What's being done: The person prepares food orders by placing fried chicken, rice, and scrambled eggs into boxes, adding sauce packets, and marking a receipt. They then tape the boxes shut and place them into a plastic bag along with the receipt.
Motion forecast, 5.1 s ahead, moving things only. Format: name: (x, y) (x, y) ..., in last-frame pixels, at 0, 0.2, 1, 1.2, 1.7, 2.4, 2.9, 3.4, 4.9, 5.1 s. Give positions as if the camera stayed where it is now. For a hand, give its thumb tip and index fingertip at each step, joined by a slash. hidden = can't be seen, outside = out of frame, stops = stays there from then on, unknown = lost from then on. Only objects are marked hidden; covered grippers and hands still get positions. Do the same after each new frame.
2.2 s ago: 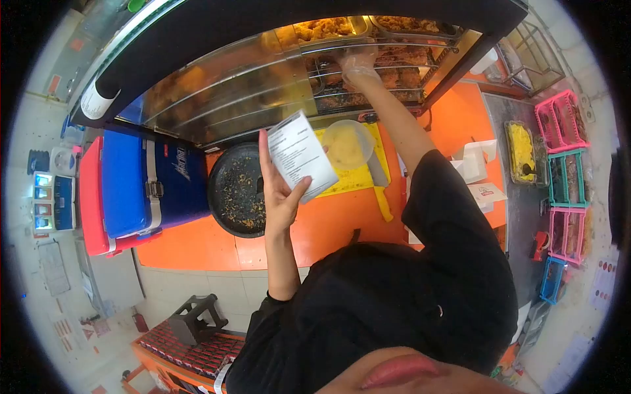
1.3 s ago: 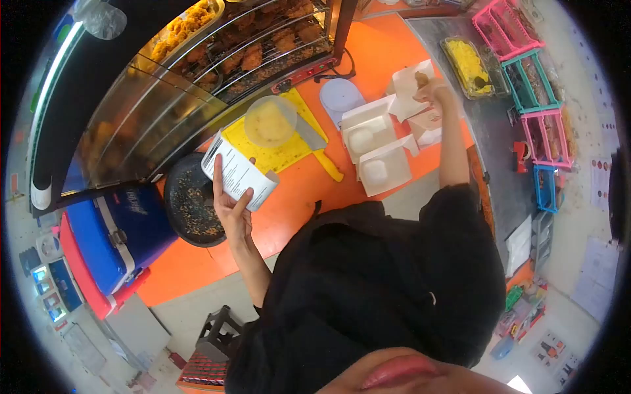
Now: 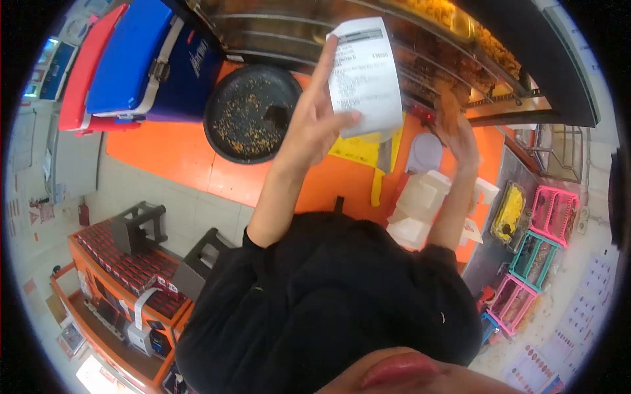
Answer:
white order receipt: (365, 79) (369, 97) (358, 113) (344, 104) (315, 87) (306, 58) (306, 61) (279, 88) (221, 11) (234, 24)
fried chicken piece: (449, 110) (439, 184) (426, 202) stops
sliding glass warmer door: (281, 25) (281, 25) (281, 25) (281, 25) (281, 25) (281, 25) (281, 25) (281, 25) (292, 13) (320, 17)
left hand: (358, 116)/(340, 42) (341, 110)/(350, 59) (327, 112)/(353, 83) (312, 105)/(339, 76) (286, 89)/(308, 61) (299, 106)/(295, 27) (301, 105)/(292, 35) (278, 122)/(261, 52) outside outside
right hand: (459, 115)/(446, 105) (453, 184)/(440, 177) (431, 140)/(433, 141) (429, 81)/(441, 85) (426, 72)/(443, 79) (401, 40)/(411, 32) (402, 57)/(406, 45) (444, 57)/(448, 51) (474, 236)/(475, 234) (470, 239)/(472, 241)

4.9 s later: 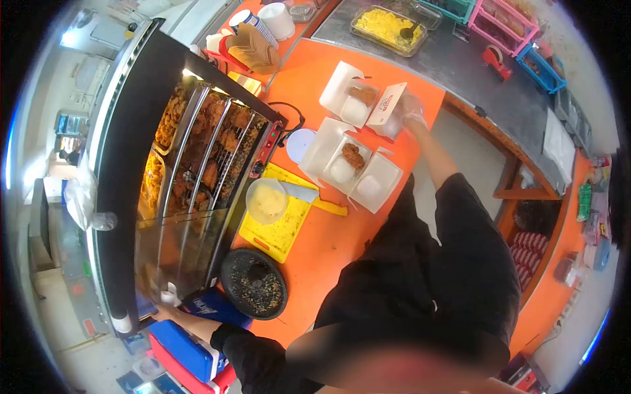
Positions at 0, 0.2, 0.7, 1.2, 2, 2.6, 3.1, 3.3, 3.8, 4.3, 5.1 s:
white order receipt: (170, 295) (175, 298) (191, 248) (293, 124) outside (372, 8) (381, 28) (381, 41) (371, 73) (399, 121) (422, 173)
sliding glass warmer door: (177, 256) (176, 250) (190, 207) (214, 163) stops
metal egg scoop: (408, 33) (408, 33) (408, 33) (400, 39) (400, 31) (401, 33) (401, 36) (405, 33) (418, 59) (394, 121) (390, 120)
left hand: (153, 294)/(144, 309) (156, 290)/(142, 297) (170, 235)/(151, 245) (287, 119)/(250, 128) (387, 9)/outside (398, 22)/(344, 2) (407, 42)/(354, 23) (397, 54)/(348, 39) (384, 78)/(336, 72) (410, 158)/(396, 143) (403, 155)/(396, 144)
right hand: (397, 95)/(397, 91) (401, 100)/(406, 95) (431, 37)/(429, 34) (410, 30)/(409, 32) (400, 33)/(399, 24) (400, 34)/(399, 28) (397, 35)/(402, 31) (400, 34)/(412, 36) (415, 56)/(419, 62) (393, 120)/(402, 118) (390, 122)/(387, 113)

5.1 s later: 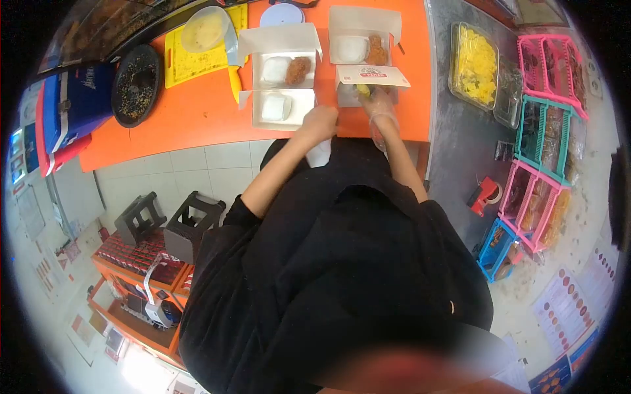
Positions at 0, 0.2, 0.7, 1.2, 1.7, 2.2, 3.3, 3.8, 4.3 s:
white order receipt: (318, 153) (333, 148) (350, 122) (348, 120) (353, 114) (351, 112) (266, 149) (233, 164) (250, 108)
metal egg scoop: (363, 92) (355, 92) (418, 107) (477, 80) (468, 71) (471, 75) (435, 46) (266, 69) (275, 70)
left hand: (326, 123)/(335, 109) (337, 115)/(333, 107) (340, 93)/(338, 87) (341, 93)/(337, 87) (342, 87)/(335, 86) (339, 87)/(328, 87) (260, 111)/(263, 94) (221, 128)/(220, 119) (258, 82)/(255, 80)
right hand: (358, 92)/(369, 85) (357, 100)/(368, 84) (418, 108)/(411, 107) (482, 82)/(483, 80) (468, 75)/(472, 61) (470, 84)/(476, 76) (439, 59)/(436, 49) (258, 73)/(269, 66) (269, 81)/(281, 72)

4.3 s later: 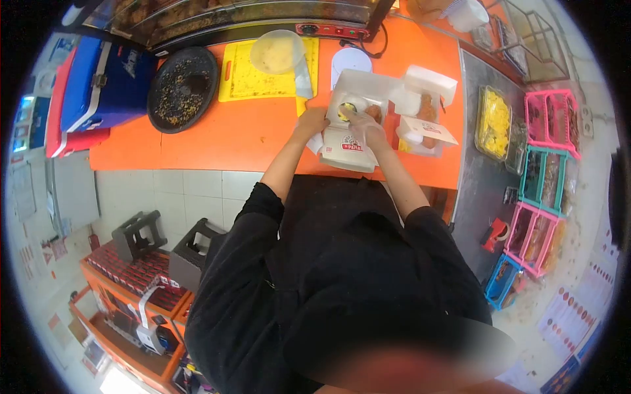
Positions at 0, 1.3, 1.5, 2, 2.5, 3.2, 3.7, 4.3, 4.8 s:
white order receipt: (315, 143) (358, 147) (382, 151) (383, 167) (319, 230) (299, 312) (368, 268) (355, 347) outside
metal egg scoop: (347, 111) (491, 135) (492, 137) (496, 138) (447, 162) (358, 155) (494, 145) hidden hidden
left hand: (329, 119)/(324, 116) (354, 147)/(346, 129) (380, 150)/(362, 131) (381, 171)/(365, 154) (318, 245)/(297, 230) (318, 315)/(280, 311) (380, 274)/(350, 289) (375, 335)/(362, 350) (346, 383)/outside
right hand: (342, 120)/(350, 114) (501, 141)/(501, 138) (497, 146)/(498, 143) (501, 144)/(500, 143) (450, 159)/(449, 169) (349, 162)/(348, 155) (493, 147)/(497, 138) (428, 183)/(383, 164) (310, 388)/(305, 383)

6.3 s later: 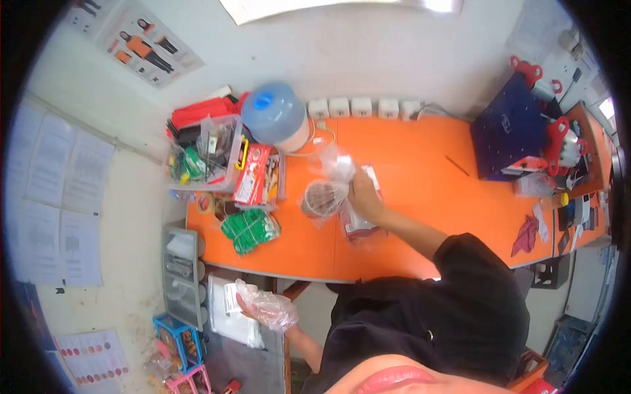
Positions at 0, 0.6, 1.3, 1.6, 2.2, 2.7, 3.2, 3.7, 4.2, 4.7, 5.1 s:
white order receipt: (234, 297) (222, 299) (234, 292) (240, 300) (239, 268) (262, 276) (300, 271) (331, 331) outside outside hidden
plastic bag with packed order: (345, 200) outside outside outside outside outside outside outside hidden hidden hidden
left hand: (257, 299)/(241, 292) (241, 299)/(229, 290) (253, 288)/(241, 286) (262, 294)/(245, 290) (283, 282)/(255, 272) (318, 301)/(294, 287) (347, 311)/(329, 283) (369, 356)/(338, 336) outside outside unknown
right hand: (347, 174)/(345, 159) outside outside outside (261, 240)/(246, 232) (287, 281)/(272, 263) (319, 266)/(312, 246) (339, 318)/(325, 307) outside unknown

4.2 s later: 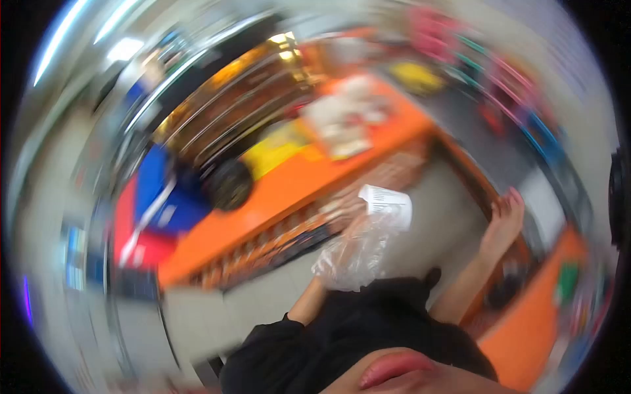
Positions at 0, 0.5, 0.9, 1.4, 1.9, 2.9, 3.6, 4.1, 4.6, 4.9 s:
white order receipt: (386, 207) (201, 247) (162, 240) (161, 236) (158, 312) outside outside outside (331, 317) (360, 294)
left hand: (346, 239)/(362, 221) (188, 276)/(199, 255) (153, 261)/(162, 245) (151, 246)/(161, 245) (164, 330)/(166, 319) outside outside outside (309, 295)/(332, 304) (345, 272)/(368, 280)
right hand: (513, 196)/(511, 188) (173, 124)/(174, 121) (148, 110)/(151, 101) (146, 113)/(145, 106) (119, 150)/(120, 145) outside unknown

